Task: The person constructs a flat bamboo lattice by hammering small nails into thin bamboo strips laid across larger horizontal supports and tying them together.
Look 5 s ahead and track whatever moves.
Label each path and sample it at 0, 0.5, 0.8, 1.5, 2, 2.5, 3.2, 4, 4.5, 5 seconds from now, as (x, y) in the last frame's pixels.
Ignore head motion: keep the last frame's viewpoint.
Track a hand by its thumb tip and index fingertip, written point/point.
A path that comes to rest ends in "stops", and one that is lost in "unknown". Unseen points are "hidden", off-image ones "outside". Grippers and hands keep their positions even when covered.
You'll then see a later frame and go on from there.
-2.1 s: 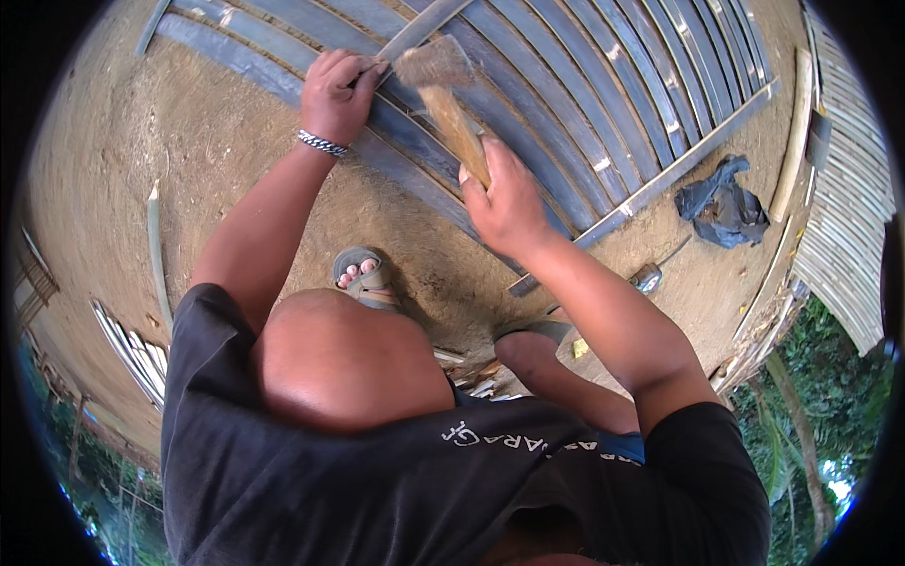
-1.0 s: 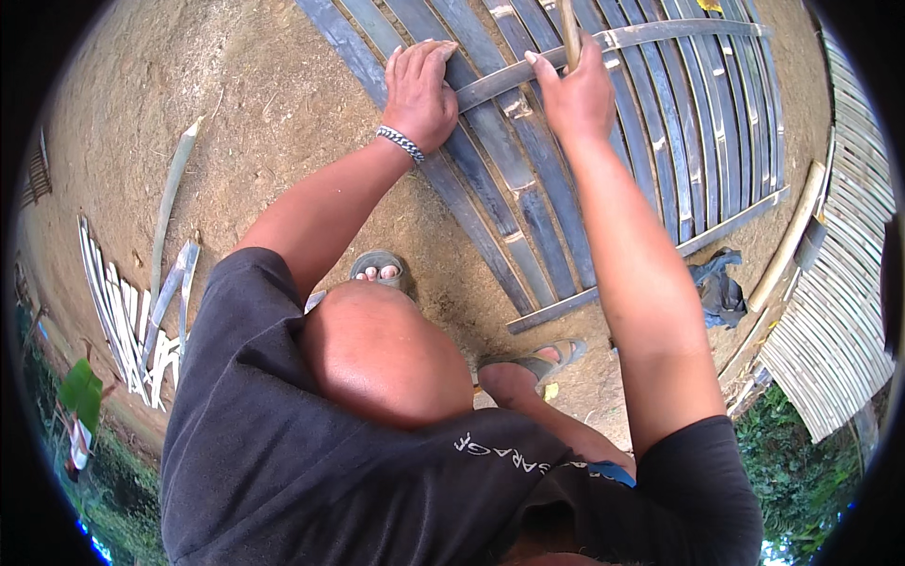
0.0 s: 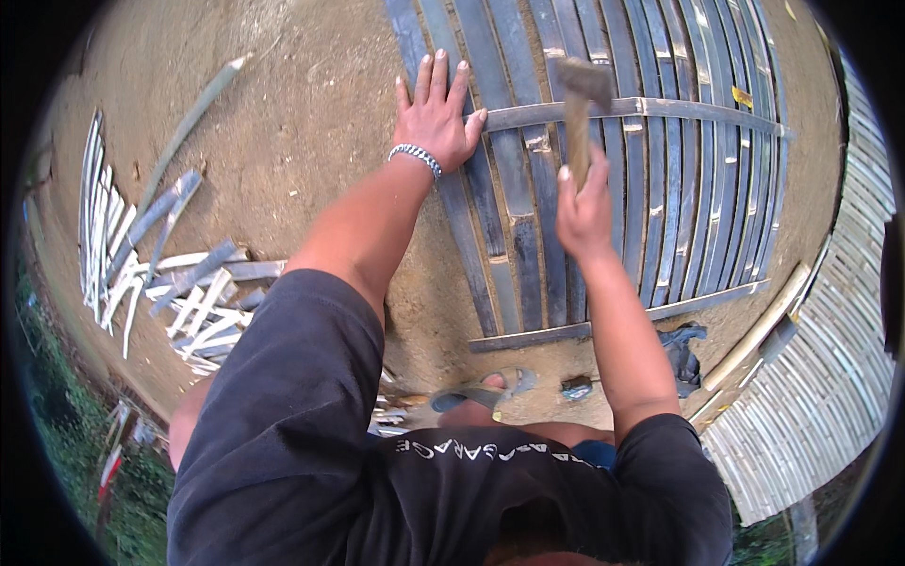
wooden-handled hammer: (578, 119) (544, 145) (624, 159) (621, 139) (671, 200) (534, 151) (550, 141) (608, 201) (584, 388) (568, 399)
right hand: (561, 170)/(585, 138) (561, 198)/(564, 159) (568, 197)/(580, 156) (575, 195)/(586, 160) (573, 195)/(584, 168) (544, 199)/(555, 169) (554, 191)/(568, 176) (597, 254)/(612, 234) (577, 411)/(591, 406) (559, 397)/(578, 402)

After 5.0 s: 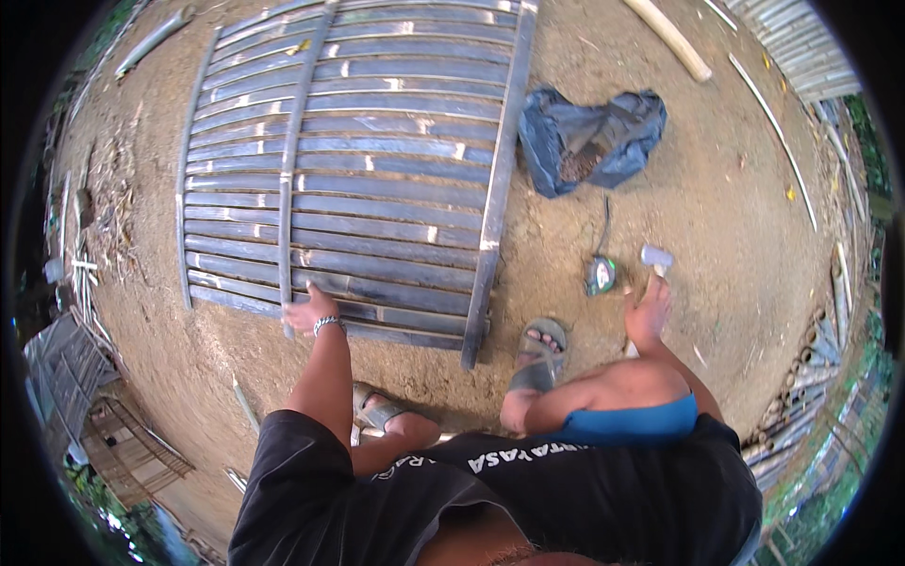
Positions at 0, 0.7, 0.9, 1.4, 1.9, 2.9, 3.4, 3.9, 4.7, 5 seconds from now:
wooden-handled hammer: (653, 276) (653, 306) stops
bamboo lattice panel: (300, 153) (310, 159) (300, 161) (313, 84) (319, 57) stops
left hand: (309, 279)/(283, 306) (287, 299)/(299, 300) (285, 295)/(300, 292) (256, 196)/(269, 207) (272, 156)/(252, 147) (288, 162)/(273, 146) (288, 158)/(268, 148) (285, 148)/(266, 141) (276, 146)/(259, 139) (275, 145)/(259, 139)
right hand: (629, 291)/(648, 271) (498, 184)/(507, 144) (503, 177)/(505, 138) (499, 107)/(500, 78) (416, 109)/(419, 76) (288, 95)/(285, 78) (272, 100)/(271, 77) (463, 228)/(482, 204) (596, 173)/(598, 168) (600, 176)/(602, 173)

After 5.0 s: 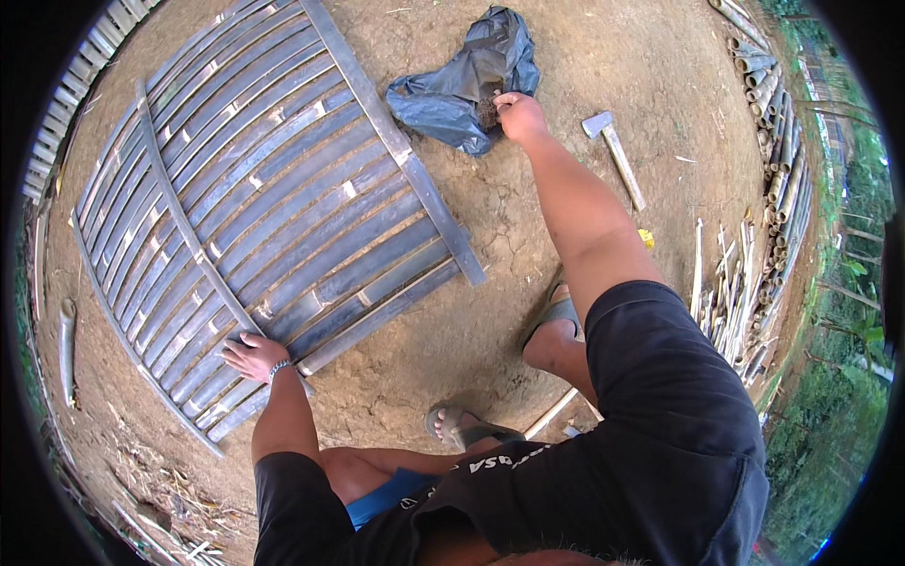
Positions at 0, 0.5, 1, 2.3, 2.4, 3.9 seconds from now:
left hand: (242, 332)/(224, 340) (242, 333)/(224, 341) (235, 333)/(219, 341) (243, 352)/(227, 356) (245, 348)/(227, 354) (366, 367)/(354, 362)
right hand: (498, 106)/(497, 101) (499, 110)/(497, 105) (498, 110)/(495, 107) (473, 103)/(468, 97) (479, 106)/(473, 101) (355, 360)/(343, 347)

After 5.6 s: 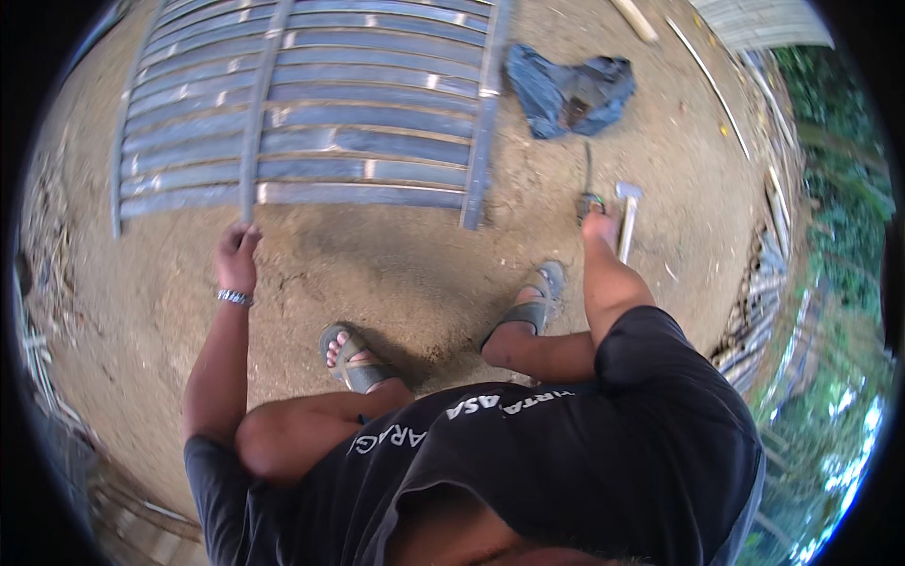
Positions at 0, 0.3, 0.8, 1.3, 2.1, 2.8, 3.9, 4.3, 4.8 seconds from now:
wooden-handled hammer: (628, 221) (628, 221) (641, 226) (653, 223) (604, 435) (229, 467) (80, 174) (50, 177) (149, 105)
bunch of small nails: (245, 231) (251, 228) (239, 258) (247, 257) hidden hidden hidden hidden hidden
left hand: (275, 212)/(275, 214) (257, 225)/(257, 228) (246, 257)/(244, 261) (256, 260)/(252, 266) (81, 375)/(84, 378) unknown
right hand: (622, 212)/(634, 216) (614, 228)/(626, 232) (621, 257)/(637, 257) (643, 248)/(646, 256) (550, 486)/(555, 483) (194, 486)/(207, 486) unknown

